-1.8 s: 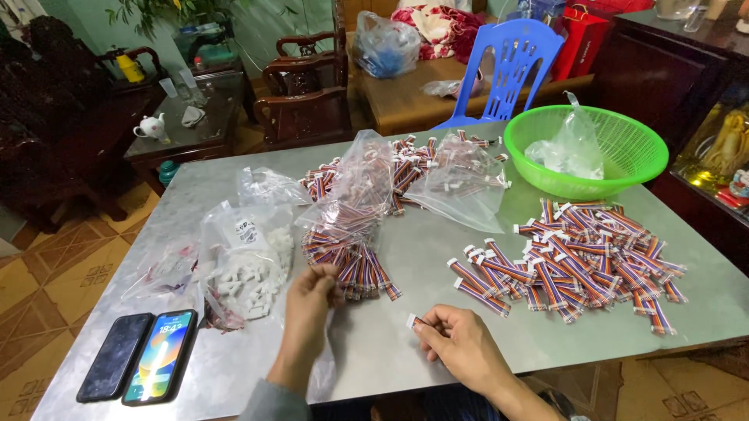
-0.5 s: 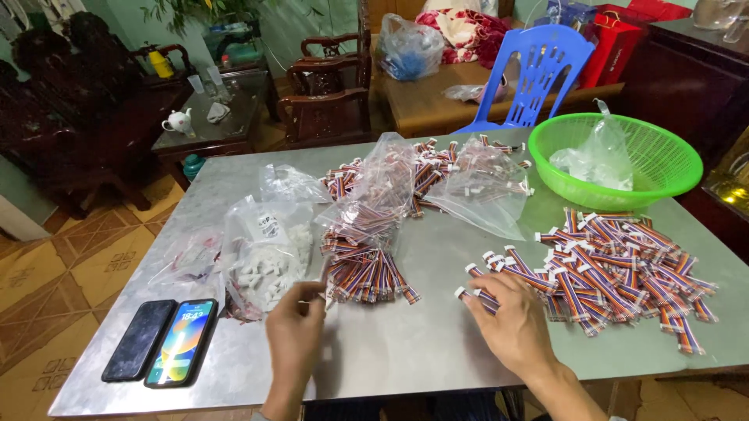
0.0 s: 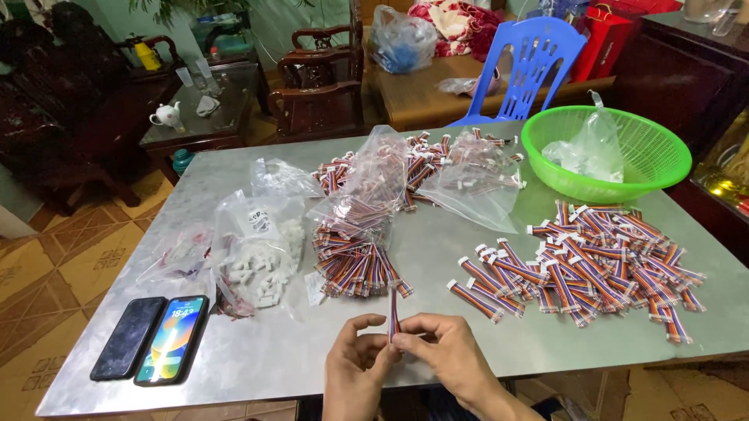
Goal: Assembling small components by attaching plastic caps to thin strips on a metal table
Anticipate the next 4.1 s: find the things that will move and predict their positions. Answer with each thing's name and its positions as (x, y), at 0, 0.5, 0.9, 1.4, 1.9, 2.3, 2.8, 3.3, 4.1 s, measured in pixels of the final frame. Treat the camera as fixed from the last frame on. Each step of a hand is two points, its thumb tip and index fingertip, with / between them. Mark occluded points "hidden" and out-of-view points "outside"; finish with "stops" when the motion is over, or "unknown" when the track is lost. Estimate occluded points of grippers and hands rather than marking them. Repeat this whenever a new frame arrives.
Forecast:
striped ribbon cable: (393, 316) (404, 319) (406, 331) (409, 351) (407, 365) (417, 376) (404, 336) (411, 326) (419, 326)
left hand: (398, 344)/(384, 320) (406, 349)/(383, 303) (406, 361)/(384, 300) (390, 343)/(387, 322) (406, 344)/(396, 346) (404, 343)/(396, 350) (384, 342)/(375, 323) (297, 309)/(290, 299) (334, 323)/(331, 317)
right hand: (393, 338)/(391, 338) (397, 340)/(394, 342) (396, 340)/(397, 346) (398, 342)/(412, 355) (394, 355)/(406, 368) (399, 361)/(413, 372) (405, 340)/(401, 343) (412, 327)/(409, 335) (418, 327)/(415, 334)

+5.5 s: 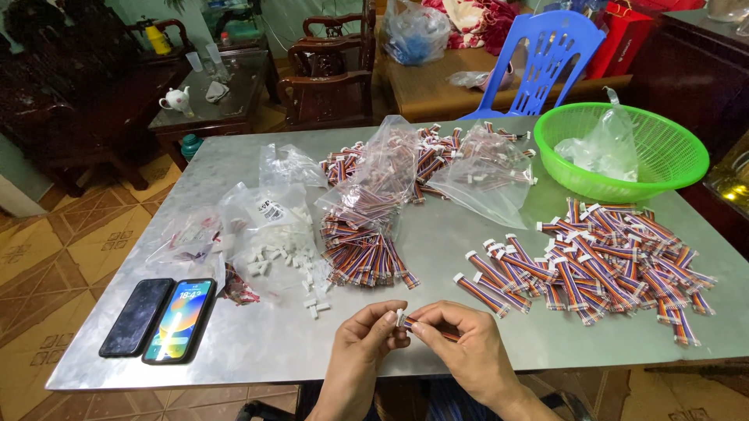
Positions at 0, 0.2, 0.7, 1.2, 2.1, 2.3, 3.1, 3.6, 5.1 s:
small white plastic cap: (399, 317) (401, 317) (402, 324) (399, 325) (403, 322) (404, 323) (404, 327) stops
left hand: (394, 315)/(403, 306) (395, 316)/(406, 307) (399, 319)/(410, 315) (396, 322)/(407, 316) (400, 320)/(407, 315) (402, 320)/(409, 314) (400, 330)/(409, 320) (402, 332)/(411, 325) (396, 323)/(406, 320)
right hand: (415, 327)/(413, 332) (415, 327)/(413, 332) (416, 326)/(418, 342) (414, 329)/(416, 341) (418, 326)/(420, 338) (420, 327)/(424, 342) (418, 335)/(418, 348) (415, 334)/(418, 346) (409, 333)/(411, 348)

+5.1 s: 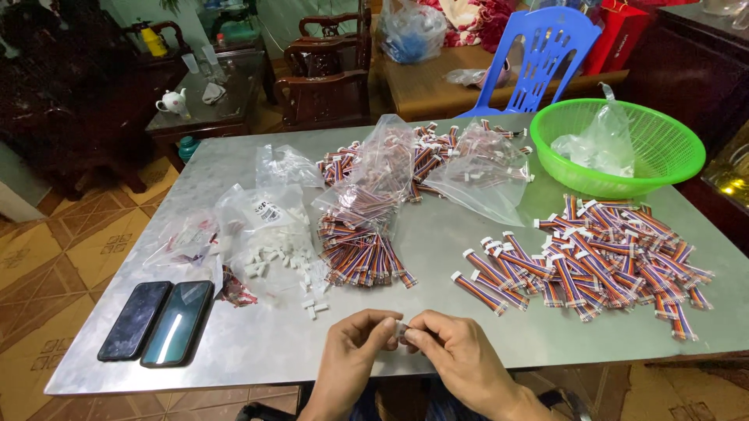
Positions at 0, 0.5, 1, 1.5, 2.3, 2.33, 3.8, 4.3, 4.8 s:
striped ribbon cable: (419, 336) (407, 340) (406, 341) (429, 321) (485, 290) stops
striped ribbon cable: hidden hidden hidden hidden hidden hidden (417, 323) (416, 345) (416, 358)
small white plastic cap: (399, 329) hidden hidden hidden (461, 282) stops
left hand: (393, 322)/(403, 319) (394, 326)/(396, 341) (393, 327)/(394, 340) (420, 311)/(413, 319) (366, 252)/(367, 268) (371, 256)/(370, 266) (415, 346)/(420, 355) (410, 328)/(410, 325) (409, 332)/(408, 336)
right hand: (406, 332)/(408, 347) (400, 335)/(405, 349) (399, 335)/(402, 343) (421, 326)/(423, 333) (469, 289)/(472, 288) (468, 290)/(473, 285) (407, 327)/(412, 334) (406, 328)/(419, 347) (401, 342)/(414, 356)

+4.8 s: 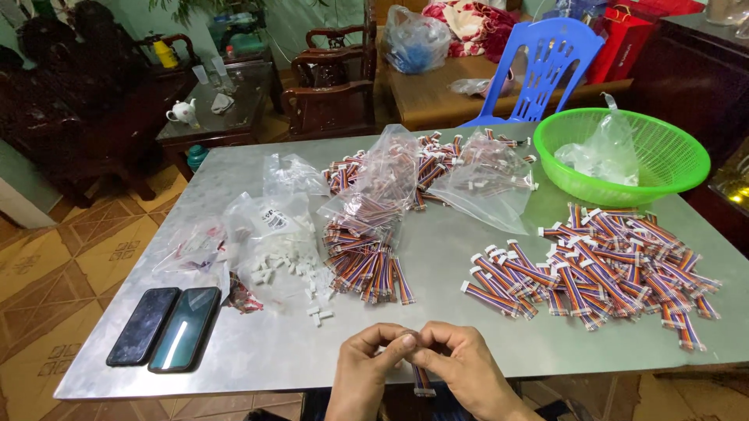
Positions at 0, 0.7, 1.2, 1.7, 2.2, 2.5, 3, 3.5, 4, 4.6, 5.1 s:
striped ribbon cable: (419, 366) (405, 350) (428, 331) (434, 335) (433, 339) (434, 340) (424, 344) stops
small white plastic cap: hidden hidden hidden (396, 323) (404, 328) (406, 332) (409, 339) (411, 337) (408, 339) (407, 337) (403, 332)
left hand: (412, 340)/(411, 343) (403, 345)/(392, 339) (328, 315)/(325, 314) (392, 324)/(396, 318) (401, 328)/(407, 320) (403, 331)/(409, 324) (405, 344)/(412, 329) (407, 342)/(412, 332) (406, 343)/(411, 335) (405, 341)/(410, 335) (399, 337)/(405, 330)
right hand: (404, 349)/(416, 364) (408, 346)/(407, 355) (421, 331)/(428, 345) (420, 335)/(418, 341) (418, 336)/(419, 348) (419, 336)/(418, 347) (421, 347)/(424, 357) (420, 349)/(422, 360) (415, 343)/(420, 358) (417, 345)/(419, 353) (411, 345)/(412, 348)

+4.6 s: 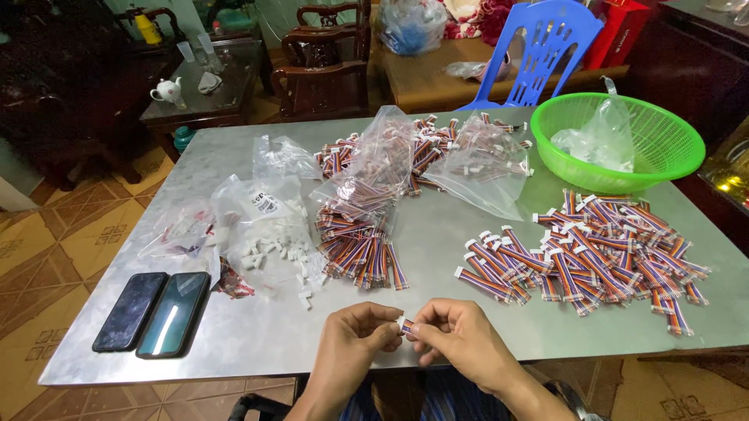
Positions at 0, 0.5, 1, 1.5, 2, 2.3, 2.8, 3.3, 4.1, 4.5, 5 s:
striped ribbon cable: (419, 331) (417, 328) (411, 331) (411, 337) (416, 321) (454, 299) (457, 300) (470, 282) (483, 288) stops
striped ribbon cable: (396, 268) (396, 268) (396, 268) (396, 268) (396, 268) (396, 268) (401, 263) (399, 279) (420, 307) (414, 334) (415, 356)
small white plastic cap: (401, 322) (397, 317) (399, 320) (414, 308) (429, 298) (437, 292) (436, 292) (449, 272) (456, 273) stops
left hand: (399, 326)/(404, 319) (393, 322)/(399, 315) (397, 318)/(400, 333) (397, 322)/(398, 335) (399, 309)/(404, 322) (414, 304)/(418, 274) (388, 293)/(396, 288) (393, 301)/(387, 285) (415, 333)/(396, 303) (402, 328)/(400, 313) (407, 328)/(402, 332)
right hand: (411, 329)/(412, 337) (405, 329)/(405, 332) (402, 329)/(405, 342) (404, 327)/(407, 338) (404, 321)/(406, 331) (441, 298)/(443, 310) (442, 300)/(439, 312) (457, 283)/(453, 288) (408, 312)/(413, 322) (404, 321)/(416, 335) (406, 342)/(419, 354)

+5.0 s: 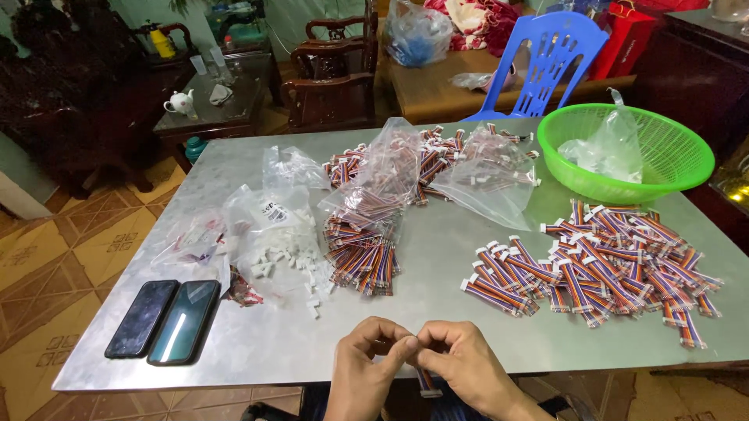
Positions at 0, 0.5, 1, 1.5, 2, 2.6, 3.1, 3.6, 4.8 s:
striped ribbon cable: (423, 368) (422, 326) (422, 328) (425, 333) (428, 331) (432, 333) (429, 332) (414, 329) (419, 328)
left hand: (414, 340)/(409, 344) (373, 335)/(354, 324) (310, 318)/(308, 325) (399, 328)/(396, 324) (395, 316)/(402, 308) (401, 320)/(411, 315) (404, 333)/(409, 319) (401, 327)/(406, 315) (396, 322)/(404, 312)
right hand: (413, 354)/(426, 366) (420, 328)/(416, 334) (418, 330)/(419, 339) (415, 330)/(411, 337) (416, 329)/(413, 335) (418, 329)/(423, 344) (418, 329)/(423, 343) (409, 327)/(412, 337) (405, 330)/(407, 338)

